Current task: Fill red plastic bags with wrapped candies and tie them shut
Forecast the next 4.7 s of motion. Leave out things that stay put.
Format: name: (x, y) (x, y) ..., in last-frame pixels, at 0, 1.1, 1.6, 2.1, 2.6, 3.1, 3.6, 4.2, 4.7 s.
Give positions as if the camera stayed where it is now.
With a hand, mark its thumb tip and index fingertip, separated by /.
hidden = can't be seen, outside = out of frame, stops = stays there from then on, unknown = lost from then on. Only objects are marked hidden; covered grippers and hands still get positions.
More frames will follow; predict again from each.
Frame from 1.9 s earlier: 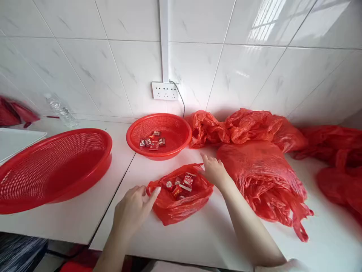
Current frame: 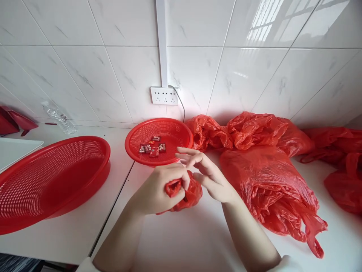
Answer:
red plastic bag: (186, 192) (186, 190) (198, 180) (198, 187) (332, 207) outside (347, 211) stops
red plastic bag: hidden hidden hidden hidden hidden hidden (253, 133) (218, 133) (201, 160)
left hand: (181, 186)/(184, 191) (169, 171)/(159, 179) (145, 165)/(143, 164) (165, 165)/(167, 159) (161, 157)/(160, 157) (160, 159)/(159, 159) (165, 162)/(165, 165) (176, 160)/(176, 154) (189, 163)/(191, 155)
right hand: (193, 176)/(187, 170) (215, 153)/(209, 158) (263, 138)/(245, 144) (191, 190)/(190, 170) (351, 186)/(344, 176) outside (238, 149)/(237, 151) (247, 142)/(255, 129) (235, 142)/(226, 150)

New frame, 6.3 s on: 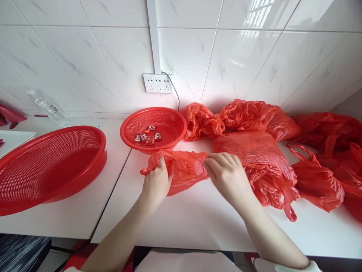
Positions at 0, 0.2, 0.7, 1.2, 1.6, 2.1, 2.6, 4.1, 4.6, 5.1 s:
red plastic bag: (180, 170) (178, 174) (175, 177) (174, 177) (175, 184) (174, 183) (168, 182) stops
red plastic colander basket: (153, 129) (153, 129) (153, 129) (153, 129) (153, 129) (153, 129) (153, 129) (160, 119) (172, 122) (172, 122)
red and white wrapped candy: (158, 136) (158, 136) (158, 136) (158, 136) (158, 136) (158, 136) (158, 136) (158, 136) (177, 146) (180, 146)
left hand: (169, 174)/(162, 160) (170, 185)/(166, 171) (167, 178)/(171, 180) unknown
right hand: (208, 166)/(205, 166) (186, 180)/(181, 182) (185, 178)/(178, 183) (192, 177)/(188, 172) (183, 180)/(178, 182) (192, 194)/(179, 166) (182, 180)/(175, 164) (166, 163)/(167, 154) (172, 155)/(175, 142) (179, 148)/(178, 144)

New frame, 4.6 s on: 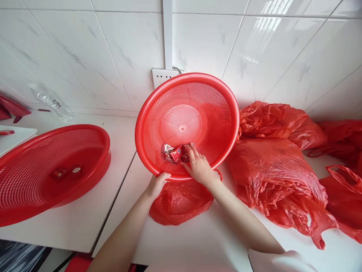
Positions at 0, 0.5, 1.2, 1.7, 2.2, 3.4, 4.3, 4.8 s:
red plastic colander basket: (186, 126) (186, 125) (169, 120) (171, 121) (178, 123) (187, 125) (171, 120) (182, 124)
red and white wrapped candy: (187, 150) (192, 152) (184, 158) (188, 186) (187, 206) stops
small dark red wrapped candy: hidden hidden hidden (182, 151) (183, 166) (191, 189) (191, 189) hidden
red square wrapped candy: (176, 154) (176, 154) (176, 154) (176, 154) (176, 154) (177, 158) (192, 163) (182, 191)
left hand: (171, 173)/(174, 168) (169, 172)/(170, 168) (162, 167)/(165, 160) (164, 168)/(167, 161) (166, 170)/(169, 164) (169, 172)/(172, 165) (163, 168)/(166, 160) (167, 170)/(169, 165)
right hand: (183, 162)/(186, 147) (191, 154)/(190, 150) (191, 162)/(187, 151) (183, 183)/(183, 179) (183, 171)/(178, 165) (177, 171)/(176, 155) (187, 162)/(185, 158) (182, 164)/(178, 159)

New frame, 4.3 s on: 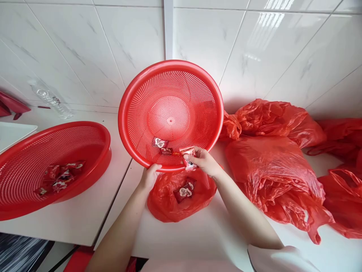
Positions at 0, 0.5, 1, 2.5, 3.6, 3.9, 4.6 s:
red plastic colander basket: (170, 117) (181, 121) (176, 120) (175, 121) (179, 126) (180, 127) (169, 112)
red square wrapped candy: (189, 159) (179, 186) (179, 186) (179, 186) hidden hidden hidden
red and gold wrapped candy: (176, 154) (180, 159) (183, 150) hidden hidden hidden hidden
red and white wrapped candy: (161, 143) (161, 143) (161, 143) (161, 143) (188, 153) (190, 155) (184, 201)
left hand: (162, 164)/(165, 157) (165, 167)/(168, 162) (163, 166)/(165, 158) (164, 166)/(169, 160) (165, 167)/(168, 165) (164, 167)/(167, 166) (162, 167)/(167, 159)
right hand: (186, 158)/(183, 155) (181, 161)/(177, 156) (188, 152)/(184, 147) (183, 166)/(179, 166) (190, 157)/(186, 150) (195, 163)/(198, 166) (209, 151)/(209, 140)

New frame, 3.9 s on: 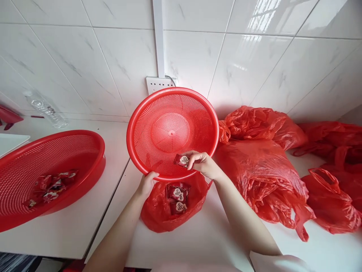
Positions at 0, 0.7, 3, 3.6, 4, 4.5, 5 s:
red plastic bag: (174, 206) (174, 206) (174, 206) (174, 197) (165, 198) (171, 190) (177, 186)
red plastic colander basket: (173, 134) (161, 122) (27, 187) stops
red and white wrapped candy: (182, 160) (179, 206) (179, 206) (179, 206) hidden hidden hidden
left hand: (159, 172)/(162, 172) (156, 172)/(161, 165) (134, 190)/(133, 189) (140, 190)/(140, 194) (101, 169)/(107, 173) (181, 150)/(179, 164) (178, 153)/(186, 156)
right hand: (188, 167)/(190, 170) (200, 156)/(200, 145) (152, 182)/(147, 173) (212, 163)/(209, 156) (229, 143)/(228, 136) (188, 150)/(178, 146) (204, 166)/(208, 170)

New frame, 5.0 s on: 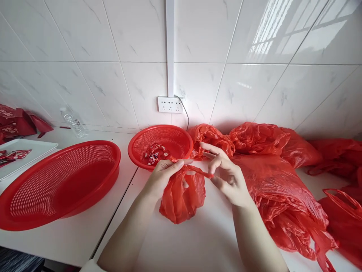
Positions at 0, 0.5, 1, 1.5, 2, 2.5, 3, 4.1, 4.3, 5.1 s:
red plastic bag: (182, 193) (185, 188) (186, 189) (205, 170) (202, 196) outside hidden outside stops
red plastic bag: hidden hidden hidden hidden hidden hidden (222, 140) (208, 138) (212, 136) (266, 156)
left hand: (184, 163)/(191, 167) (177, 168)/(183, 168) (180, 169)/(185, 167) (163, 165)/(153, 173) (182, 175)/(174, 179) (178, 168)/(176, 168) (179, 170)/(177, 172) (194, 169)/(195, 158) (213, 154)/(206, 137) unknown
right hand: (207, 176)/(210, 180) (190, 167)/(182, 159) (194, 165)/(199, 176) (243, 146)/(240, 161) (198, 195)/(200, 167) outside/(335, 172) unknown

